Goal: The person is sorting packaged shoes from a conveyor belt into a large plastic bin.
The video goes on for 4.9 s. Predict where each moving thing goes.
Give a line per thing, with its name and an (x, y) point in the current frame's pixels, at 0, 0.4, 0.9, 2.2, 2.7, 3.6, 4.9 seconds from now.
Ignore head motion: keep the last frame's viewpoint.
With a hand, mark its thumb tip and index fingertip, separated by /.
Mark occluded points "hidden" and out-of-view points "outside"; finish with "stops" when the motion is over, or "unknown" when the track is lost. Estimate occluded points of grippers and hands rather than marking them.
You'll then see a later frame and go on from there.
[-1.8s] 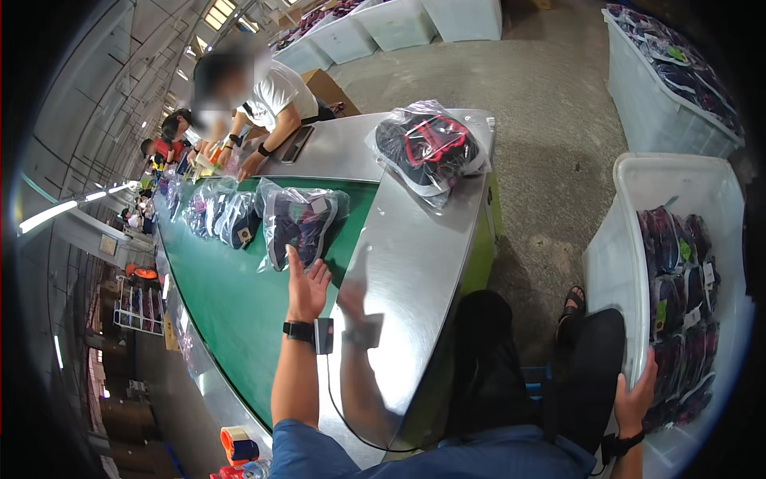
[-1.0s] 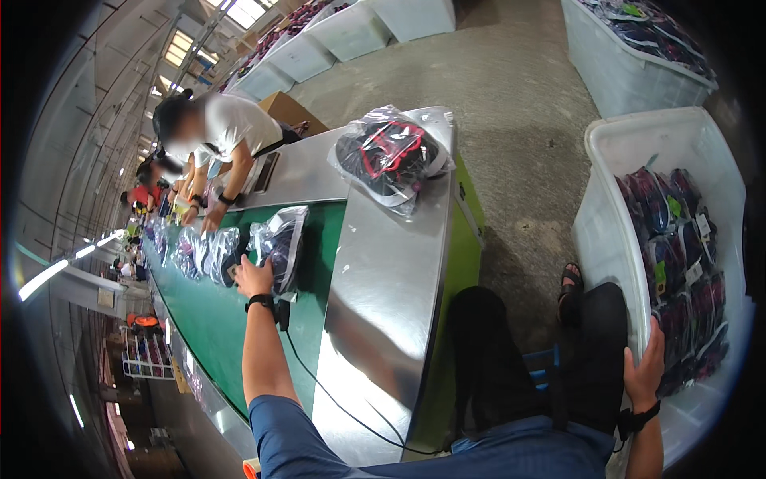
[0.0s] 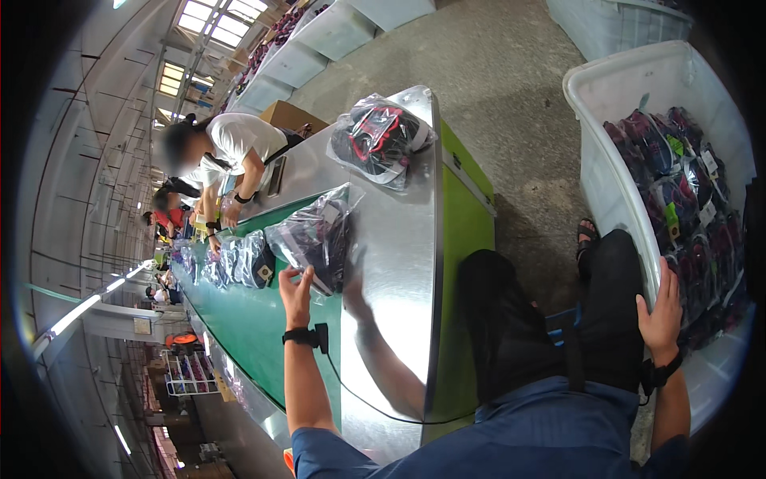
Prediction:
bagged navy and pink shoes: (316, 239) (341, 262) (356, 272) (651, 310) (715, 317) stops
bagged navy and pink shoes: (254, 260) (254, 260) (254, 260) (254, 260) (254, 260) (254, 260) (289, 258)
left hand: (309, 268)/(299, 271) (329, 305)/(316, 286) (352, 292)/(313, 280) (567, 340)/(570, 299) (556, 341)/(557, 318) (473, 345)/(476, 323) (317, 269)/(293, 268)
right hand: (647, 297)/(667, 258) (645, 298)/(664, 256) (642, 293)/(664, 254) (706, 334)/(706, 294) unknown

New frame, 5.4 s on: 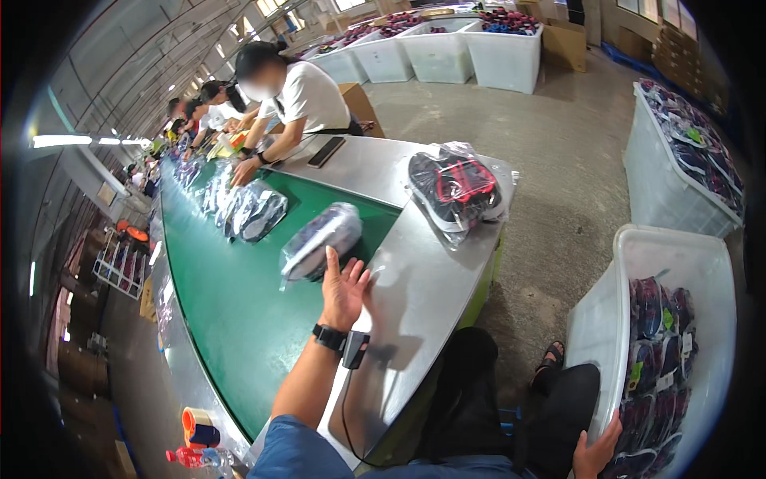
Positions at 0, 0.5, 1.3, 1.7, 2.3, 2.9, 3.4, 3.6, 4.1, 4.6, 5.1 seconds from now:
bagged navy and pink shoes: (321, 242) (340, 250) (513, 397) (622, 457) outside outside outside stops
left hand: (327, 253)/(336, 255) (317, 277)/(333, 257) (465, 364)/(492, 365) (500, 389)/(519, 387) (499, 376)/(508, 368) (495, 371)/(503, 360) (496, 374)/(504, 369) (494, 368)/(501, 361) stops
right hand: (584, 431)/(617, 412) (590, 438)/(621, 412) (556, 432)/(569, 385) (648, 471)/(652, 443) outside (570, 474)/(589, 464) (606, 447)/(620, 428) (563, 425)/(588, 405) (558, 426)/(573, 419) (571, 418)/(609, 391) (615, 450)/(616, 442)

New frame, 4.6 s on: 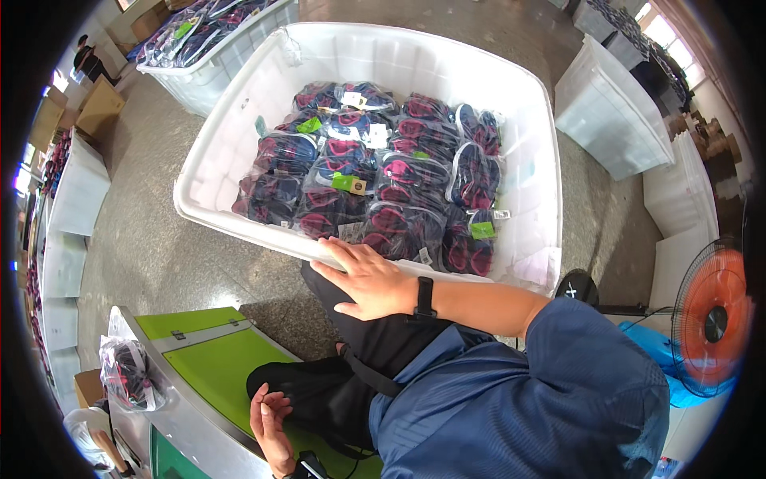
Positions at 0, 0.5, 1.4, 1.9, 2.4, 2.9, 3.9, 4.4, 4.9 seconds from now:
bagged navy and pink shoes: (474, 176) (474, 176) (472, 172) (466, 172) (458, 169) stops
left hand: (261, 404)/(264, 386) (261, 406)/(264, 387) (257, 402)/(259, 397) (258, 400)/(257, 395) (253, 405)/(252, 400) (257, 399)/(256, 395) (291, 431)/(270, 412) outside outside
right hand: (343, 305)/(317, 260) (427, 216)/(420, 209) (464, 179)/(462, 158) (469, 157)/(468, 143) (473, 139)/(469, 122) (476, 140)/(475, 121) (339, 269)/(311, 244) (333, 260)/(301, 235) unknown

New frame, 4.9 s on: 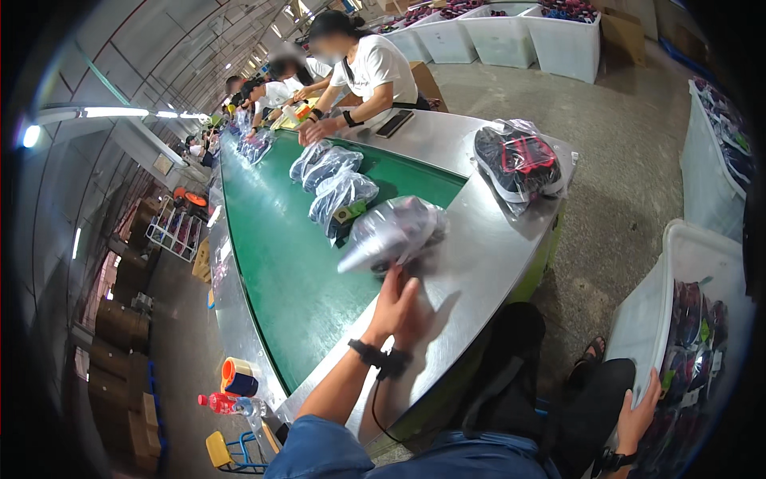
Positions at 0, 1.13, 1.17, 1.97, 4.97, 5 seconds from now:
bagged navy and pink shoes: (394, 236) (494, 320) (511, 328) (583, 387) (725, 322) (725, 322)
bagged navy and pink shoes: (343, 204) (343, 204) (343, 204) (343, 204) (406, 262) (399, 261)
left hand: (412, 281)/(403, 264) (446, 302)/(466, 287) (462, 309)/(482, 296) (578, 377)/(593, 372) (415, 220)/(430, 222) (411, 223)/(427, 224)

